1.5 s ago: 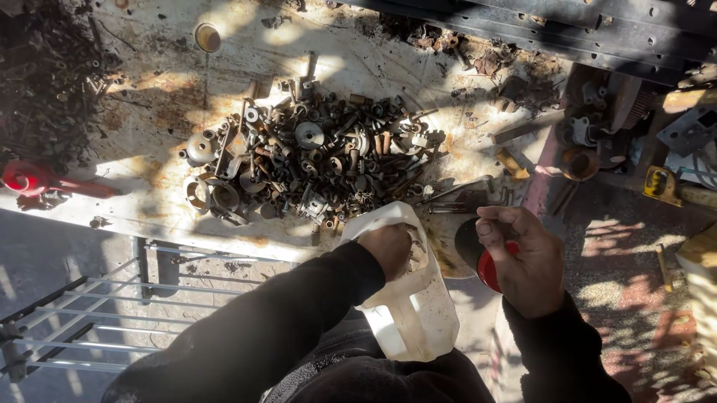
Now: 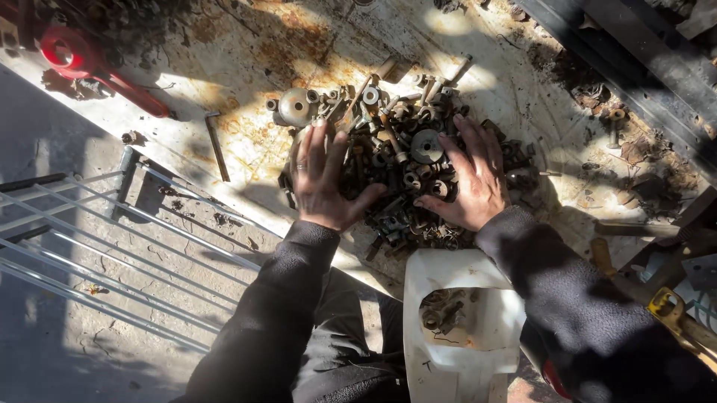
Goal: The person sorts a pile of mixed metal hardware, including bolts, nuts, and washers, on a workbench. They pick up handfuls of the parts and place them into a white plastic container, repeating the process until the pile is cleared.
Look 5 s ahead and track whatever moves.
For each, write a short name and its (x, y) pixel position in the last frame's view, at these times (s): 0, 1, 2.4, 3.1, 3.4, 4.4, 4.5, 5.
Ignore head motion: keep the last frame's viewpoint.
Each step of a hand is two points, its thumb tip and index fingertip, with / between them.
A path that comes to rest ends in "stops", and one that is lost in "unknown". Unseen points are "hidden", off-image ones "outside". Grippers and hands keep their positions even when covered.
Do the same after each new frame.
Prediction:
pile of mixed bolts, nuts and washers: (398, 162) (406, 176) (447, 193) (437, 171) stops
left hand: (383, 182)/(346, 131) (357, 157)/(358, 126) (490, 352)/(525, 326) (448, 230)/(482, 198) (450, 219)/(483, 194) (524, 380)/(529, 349) (519, 386)/(533, 349) (461, 324)/(461, 310)
right hand: (420, 193)/(436, 135) (485, 210)/(471, 202) (560, 327)/(559, 309) (499, 213)/(496, 181) (499, 212)/(495, 188) (556, 249)/(559, 245) (564, 283)/(563, 276) (479, 337)/(479, 323)

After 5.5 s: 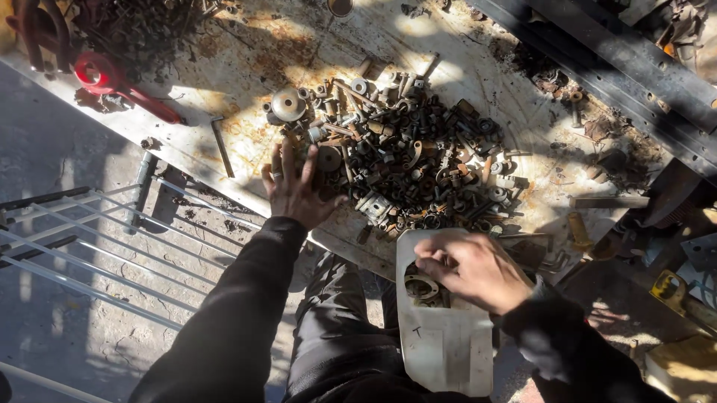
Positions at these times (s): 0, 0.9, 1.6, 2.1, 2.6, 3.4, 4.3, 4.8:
pile of mixed bolts, nuts and washers: (401, 151) (379, 144) (412, 160) (412, 160) (412, 160) (398, 151) (418, 160) (418, 160)
silver metal bracket: (374, 206) (373, 196) (527, 263) (479, 269) hidden hidden hidden hidden
left hand: (344, 197)/(314, 142) (318, 173)/(307, 153) (488, 302)/(493, 275) (428, 301)/(429, 288) (347, 205)/(342, 190) (396, 178)/(376, 129) (375, 144)/(369, 135) (468, 247)/(471, 230)
right hand: (421, 262)/(418, 252) (390, 188)/(388, 173) (529, 283)/(542, 305) (486, 283)/(498, 259) (454, 298)/(461, 288) (419, 210)/(413, 171) (474, 171)/(469, 175) (456, 321)/(453, 310)

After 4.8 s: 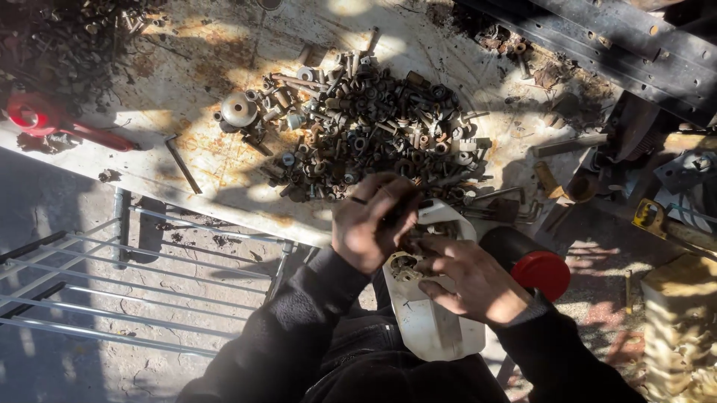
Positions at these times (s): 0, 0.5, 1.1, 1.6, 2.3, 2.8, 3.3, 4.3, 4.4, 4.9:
pile of mixed bolts, nuts and washers: (370, 132) (370, 132) (370, 132) (356, 131) (357, 127) (362, 129) (362, 129) (356, 103) (356, 107) (359, 112)
left hand: (416, 199)/(413, 182) (460, 277)/(451, 264) (345, 209)/(315, 156) (348, 158)/(345, 134) (396, 186)/(398, 185) (459, 261)/(459, 250) (388, 227)/(384, 211) (362, 150)/(335, 110) (359, 149)/(338, 112) (354, 139)/(342, 103)
right hand: (428, 275)/(423, 266) (463, 281)/(457, 249) (436, 242)/(439, 199) (389, 170)/(372, 123) (393, 137)/(388, 129) (419, 125)/(422, 116) (440, 261)/(439, 245) (365, 162)/(357, 114) (366, 161)/(360, 115) (383, 144)/(367, 116)

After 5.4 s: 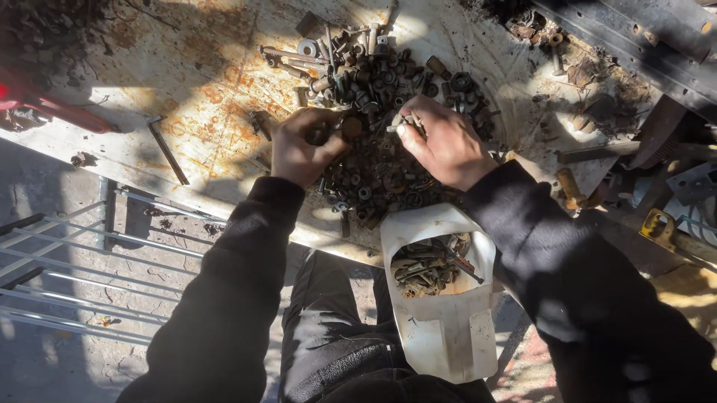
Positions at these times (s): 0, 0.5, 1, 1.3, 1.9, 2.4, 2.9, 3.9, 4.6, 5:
pile of mixed bolts, nuts and washers: (387, 118) (387, 118) (387, 118) (387, 118) (394, 127) (407, 143) (403, 136) (389, 154) stops
left hand: (342, 135)/(340, 125) (471, 256)/(473, 252) (452, 299)/(458, 279) (313, 152)/(294, 131) (394, 115)/(357, 36) (400, 142)/(406, 103) (383, 123)/(384, 96) (451, 279)/(444, 287) (209, 37)/(206, 42) (294, 130)/(296, 118)
right hand: (403, 126)/(402, 117) (483, 253)/(470, 246) (460, 283)/(445, 277) (425, 270)/(419, 253) (411, 164)/(431, 103) (421, 178)/(426, 137) (433, 144)/(437, 125) (454, 279)/(447, 266) (485, 241)/(489, 229) (472, 207)/(493, 178)

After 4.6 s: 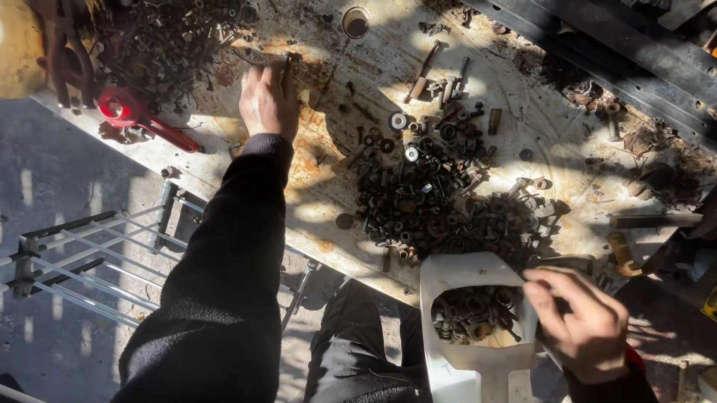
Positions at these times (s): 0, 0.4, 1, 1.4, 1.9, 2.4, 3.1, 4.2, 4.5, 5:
pile of mixed bolts, nuts and washers: (439, 188) (439, 188) (452, 169) (449, 148) (451, 172) (451, 172) (448, 164) (448, 154) (461, 159) (458, 143)
left hand: (288, 71)/(284, 74) (348, 156)/(352, 146) (435, 196)/(449, 160) (436, 168)/(440, 142) (497, 309)/(514, 292) (504, 359)/(503, 352) (409, 241)/(435, 242) (417, 218)/(431, 194) (445, 199)/(480, 153) (444, 176)/(464, 145)
right hand: (526, 285)/(531, 273) (512, 247)/(536, 221) (475, 224)/(478, 180) (492, 192)/(496, 180) (531, 208)/(521, 213) (514, 300)/(508, 295) (459, 346)/(470, 328) (503, 318)/(508, 312) (499, 245)/(536, 214) (455, 194)/(471, 151)

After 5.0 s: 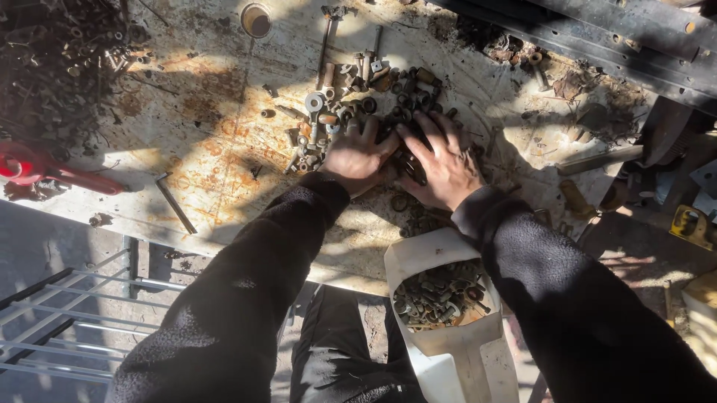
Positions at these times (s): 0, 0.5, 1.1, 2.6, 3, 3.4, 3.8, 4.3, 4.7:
pile of mixed bolts, nuts and washers: (392, 129) (368, 130) (370, 147) (370, 147) (370, 147) (370, 147) (371, 126) (376, 117) (368, 114)
left hand: (388, 166)/(397, 130) (406, 222)/(415, 196) (463, 339)/(473, 297) (323, 156)/(319, 141) (446, 290)/(450, 279) (443, 317)/(452, 287) (457, 233)/(482, 231) (435, 218)/(452, 208) (454, 220)/(468, 226)
right hand: (404, 181)/(407, 134) (391, 167)/(379, 141) (428, 180)/(427, 168) (437, 214)/(448, 193) (445, 196)/(465, 160) (523, 207)/(533, 189) (468, 381)/(473, 367) (436, 380)/(451, 370) (439, 386)/(459, 376)

